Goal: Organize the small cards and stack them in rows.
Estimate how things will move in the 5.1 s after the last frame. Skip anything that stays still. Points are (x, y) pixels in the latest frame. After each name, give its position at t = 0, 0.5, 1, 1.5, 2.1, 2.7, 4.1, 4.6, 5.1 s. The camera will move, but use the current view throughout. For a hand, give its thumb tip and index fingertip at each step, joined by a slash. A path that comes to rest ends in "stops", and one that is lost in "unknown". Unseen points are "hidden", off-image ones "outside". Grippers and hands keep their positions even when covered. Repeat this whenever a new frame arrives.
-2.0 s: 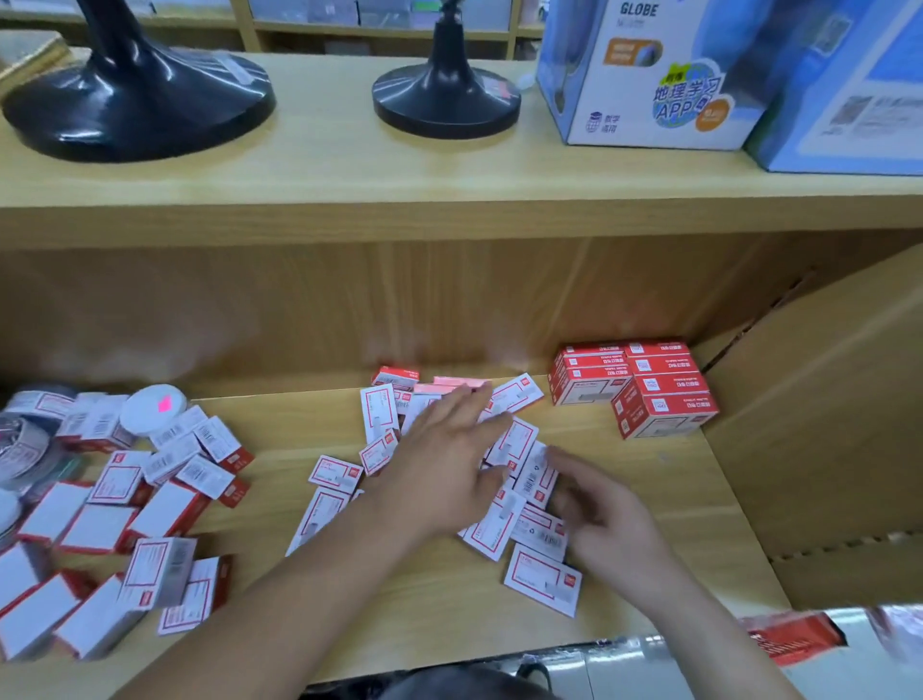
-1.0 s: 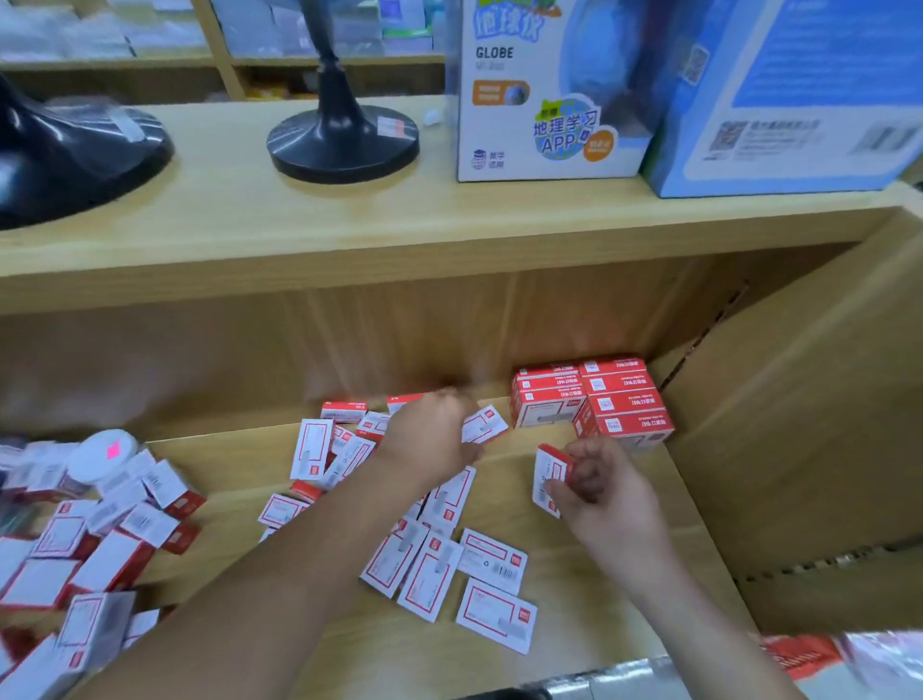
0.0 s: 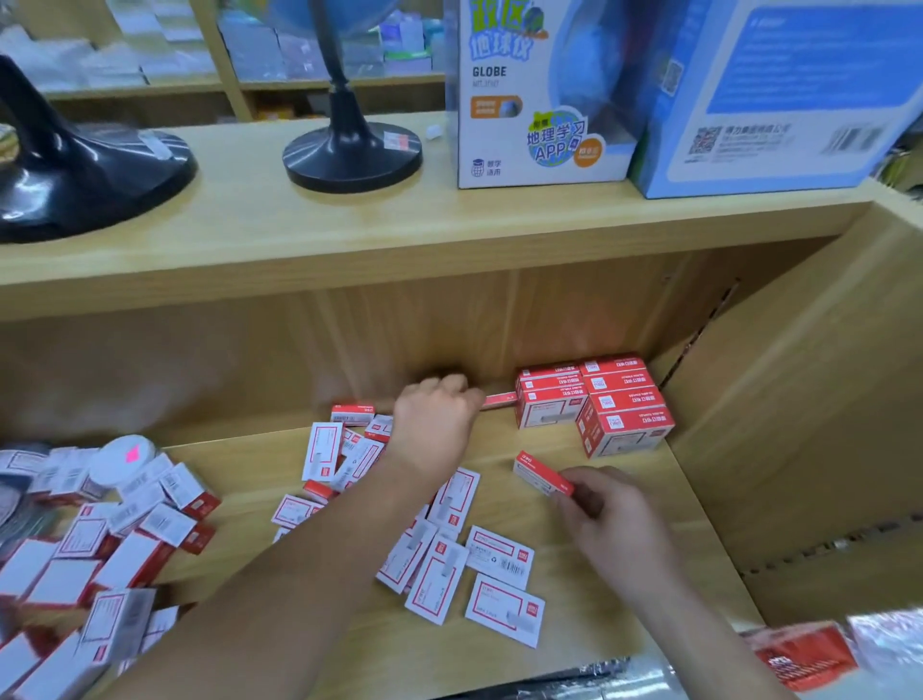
small red and white box: (542, 475) (536, 465) (501, 445) (486, 470) (488, 430) (493, 403) stops
small red and white box: (499, 557) (499, 557) (499, 557) (499, 557) (499, 557) (499, 557) (494, 514) (461, 500) (478, 504)
small red and white box: (505, 609) (505, 609) (505, 609) (505, 609) (505, 609) (505, 609) (522, 523) (524, 489) (524, 496)
left hand: (450, 440)/(458, 428) (472, 398)/(459, 398) (491, 454)/(501, 425) (474, 463)/(475, 414) (466, 435)/(467, 420) (466, 417)/(467, 409) (472, 508)/(480, 515) (445, 522)/(459, 451) (466, 525)/(473, 464)
right hand: (557, 498)/(554, 480) (548, 484)/(547, 481) (544, 443)/(536, 439) (509, 451)/(494, 438) (505, 441)/(513, 427) (524, 490)/(525, 470) (543, 522)/(546, 498) (545, 480)/(549, 464) (531, 460)/(533, 447)

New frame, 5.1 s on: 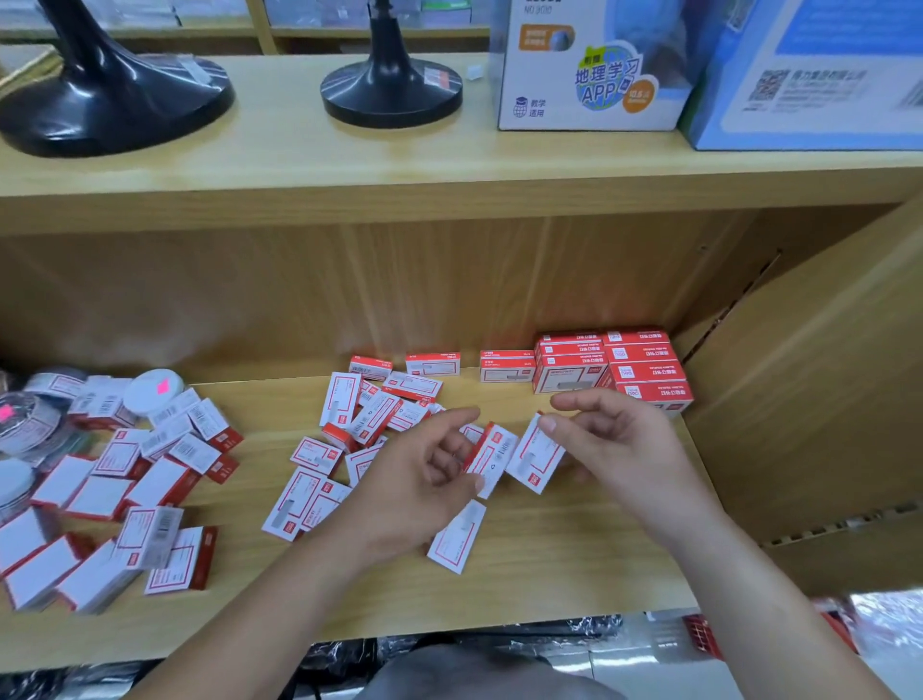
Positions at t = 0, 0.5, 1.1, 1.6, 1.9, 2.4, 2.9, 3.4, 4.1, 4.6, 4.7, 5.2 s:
small red and white box: (490, 459) (495, 467) (499, 447) (505, 386) (502, 385) (511, 380) stops
small red and white box: (537, 453) (551, 463) (528, 442) (507, 373) stops
small red and white box: (466, 453) (466, 453) (466, 453) (466, 453) (466, 453) (466, 453) (469, 450) (534, 451) (540, 457) (515, 401) (511, 394) (512, 386)
small red and white box: (456, 535) (456, 535) (456, 535) (456, 535) (456, 535) (456, 535) (456, 535) (482, 522) (533, 470) (515, 411) (511, 407) (511, 397)
left hand: (477, 478)/(488, 420) (502, 502)/(492, 483) (508, 461)/(495, 425) (487, 391)/(493, 372) (486, 393)/(470, 388) (498, 387)/(478, 385) (442, 488)/(442, 466) (476, 537)/(490, 486) (518, 475)/(524, 433) (501, 413)/(494, 393) (496, 409)/(482, 392) (495, 397)/(473, 398)
right hand: (547, 419)/(550, 407) (542, 417)/(536, 425) (519, 451)/(512, 434) (550, 400)/(547, 386) (528, 407)/(534, 404) (528, 417)/(533, 398) (465, 468)/(484, 437) (546, 461)/(541, 418) (549, 499)/(554, 460) (538, 426)/(544, 420) (533, 419)/(543, 423) (533, 404)/(542, 410)

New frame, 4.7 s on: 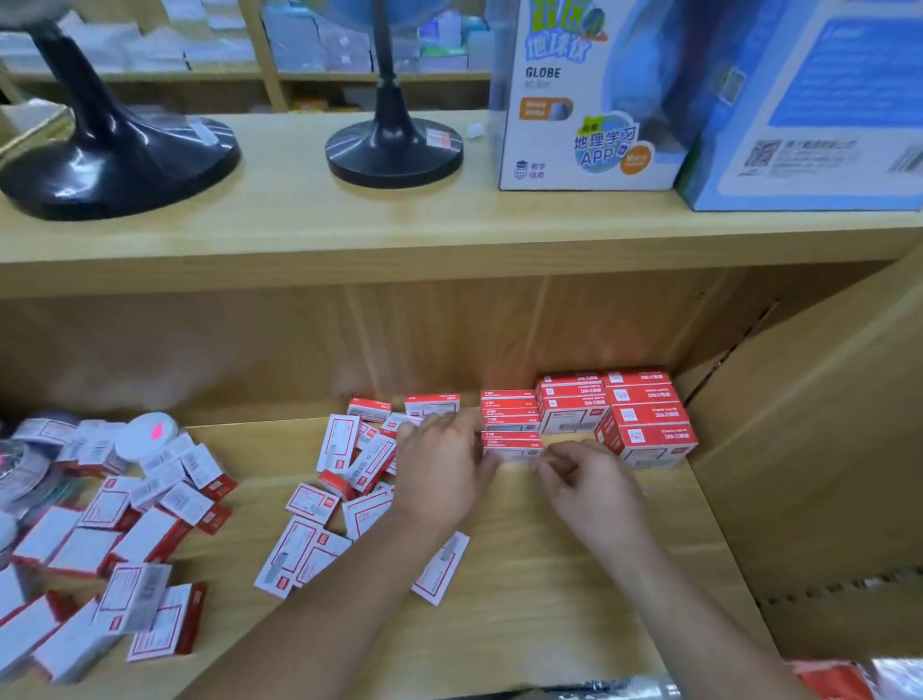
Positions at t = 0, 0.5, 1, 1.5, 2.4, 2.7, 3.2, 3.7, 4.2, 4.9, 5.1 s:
small red and white box: (417, 553) (417, 553) (417, 553) (421, 557) (515, 505) (517, 466) (515, 457) stops
small red and white box: (440, 567) (440, 567) (440, 567) (467, 554) (527, 483) (520, 456) (514, 444) stops
small red and white box: (433, 406) (433, 406) (433, 406) (433, 406) (433, 406) (433, 406) (433, 406) (438, 404) (469, 426) (515, 503) (523, 492)
left hand: (497, 452)/(483, 434) (497, 439)/(473, 439) (400, 521)/(389, 527) (420, 575)/(404, 553) (498, 498)/(497, 473) (503, 467)/(491, 446) (494, 466)/(476, 466) (410, 423)/(412, 421) (445, 434)/(461, 429) (495, 515)/(502, 510) (439, 509)/(439, 505)
right hand: (535, 462)/(545, 466) (535, 446)/(544, 452) (471, 539)/(483, 515) (462, 569)/(484, 540) (536, 494)/(548, 475) (524, 485)/(532, 460) (530, 463)/(528, 441) (533, 465)/(530, 460) (543, 490)/(540, 474) (518, 528)/(513, 512) (549, 501)/(534, 485)

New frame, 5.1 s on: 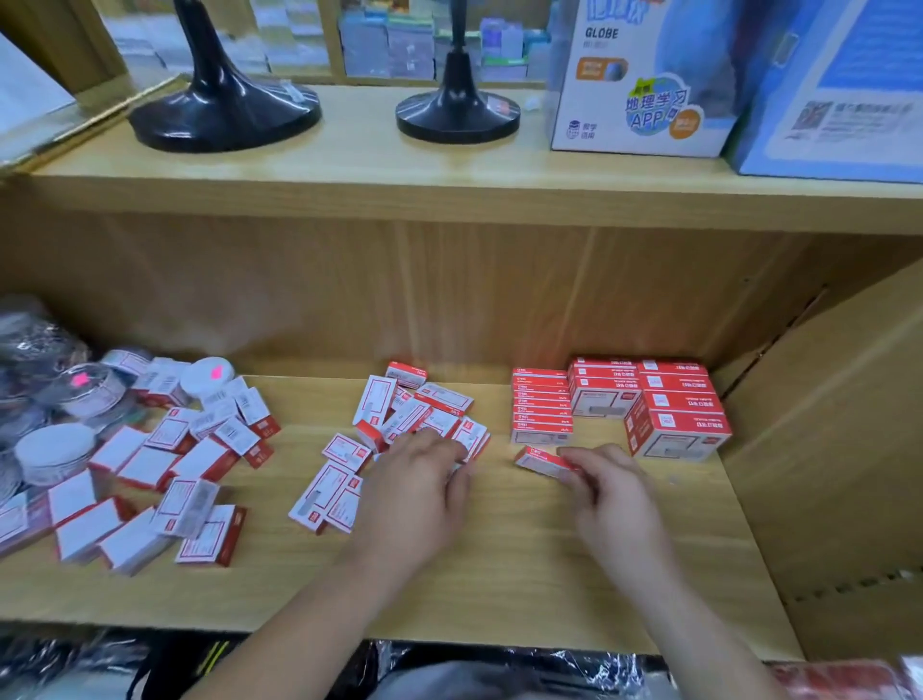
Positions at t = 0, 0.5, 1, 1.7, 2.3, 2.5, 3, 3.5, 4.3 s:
small red and white box: (547, 463) (544, 443) (542, 436) stops
small red and white box: hidden hidden hidden (423, 486) (545, 461) (548, 463) (543, 450) stops
small red and white box: (408, 460) (408, 460) (408, 460) (408, 460) (412, 456) (442, 450) (468, 458) (515, 474) (541, 456)
left hand: (464, 465)/(464, 464) (464, 482)/(457, 441) (396, 498)/(385, 461) (406, 513)/(391, 485) (401, 453)/(408, 451) (421, 433)/(422, 457) (454, 472)/(480, 418) (501, 472)/(514, 461) (490, 478)/(471, 456)
right hand: (572, 476)/(558, 458) (550, 458)/(555, 446) (554, 459)/(570, 440) (436, 498)/(437, 467) (553, 477)/(564, 464) (572, 490)/(579, 460) (557, 461)/(563, 451) (582, 480)/(577, 452) (549, 472)/(561, 467)

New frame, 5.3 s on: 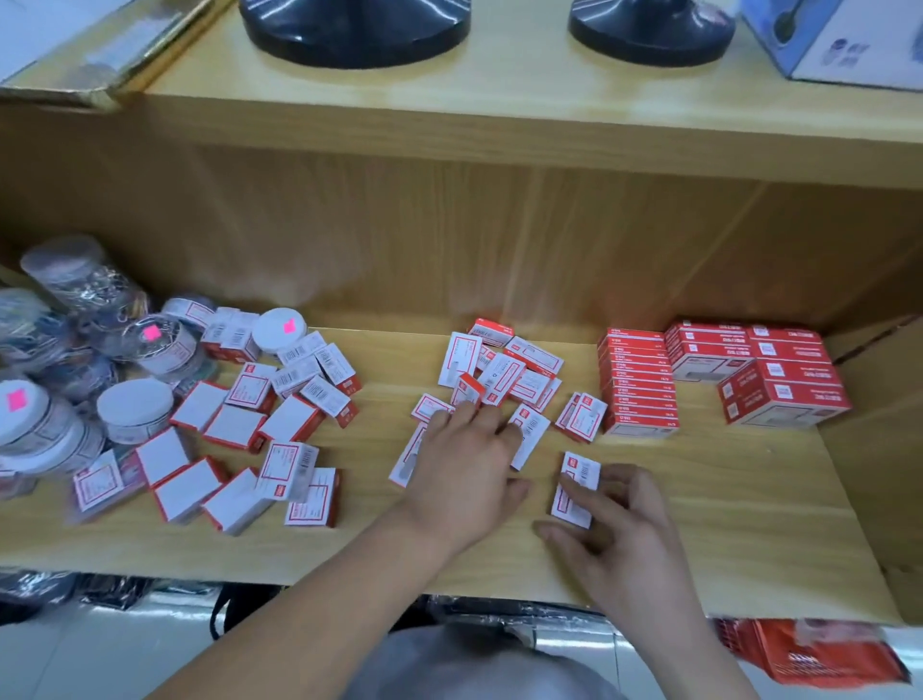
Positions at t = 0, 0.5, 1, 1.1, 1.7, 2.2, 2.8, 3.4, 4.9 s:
small red and white box: (575, 489) (651, 504) (681, 485) (686, 487) (655, 451) (654, 446) (666, 444) stops
small red and white box: (525, 434) (578, 477) (602, 458) (610, 457) (657, 439) (652, 433) (663, 433) stops
small red and white box: (534, 355) (534, 355) (534, 355) (534, 355) (534, 355) (534, 355) (534, 355) (527, 390) (673, 485)
small red and white box: (499, 377) (499, 377) (499, 377) (499, 377) (499, 377) (499, 377) (499, 377) (479, 375) (576, 496)
left hand: (530, 493)/(512, 446) (551, 463)/(574, 456) (570, 468)/(590, 440) (581, 465)/(602, 440) (616, 459)/(611, 445) (626, 442)/(611, 430) (493, 400)/(489, 347) (488, 397)/(476, 381) (568, 511)/(567, 479)
right hand: (547, 535)/(563, 489) (632, 547)/(646, 499) (700, 486)/(686, 483) (698, 490)/(695, 487) (659, 463)/(676, 430) (671, 454)/(665, 431) (540, 382)/(542, 353) (535, 401)/(527, 387) (689, 505)/(705, 463)

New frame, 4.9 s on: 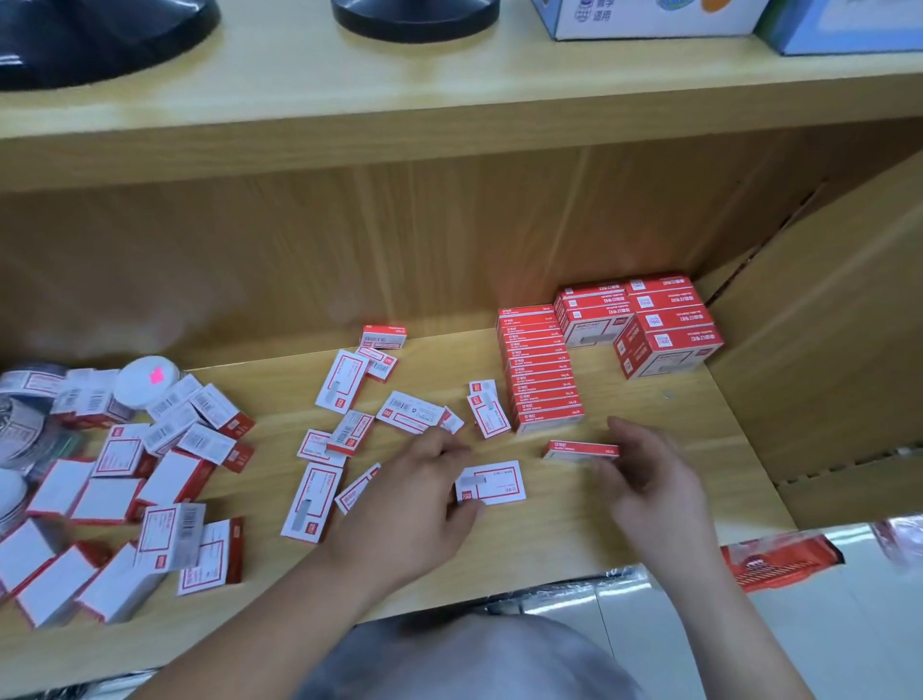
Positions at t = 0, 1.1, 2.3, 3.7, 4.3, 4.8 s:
small red and white box: (581, 450) (556, 427) (556, 427) (556, 427) (556, 427) hidden
small red and white box: (490, 483) (543, 468) hidden hidden (526, 442) hidden
small red and white box: (312, 501) (312, 501) hidden (436, 450) (374, 463) (457, 441)
thick red and white box: (356, 491) (356, 491) hidden (365, 494) (296, 498) (239, 501)
left hand: (480, 502)/(477, 469) (528, 478)/(529, 461) (389, 484)/(385, 481) (393, 532)/(388, 455) (301, 495)/(296, 454) (379, 433)/(405, 401)
right hand: (596, 466)/(602, 423) (595, 465)/(586, 440) (547, 450)/(544, 445) (455, 447)/(456, 439) (389, 460)/(389, 446) (470, 457)/(477, 418)

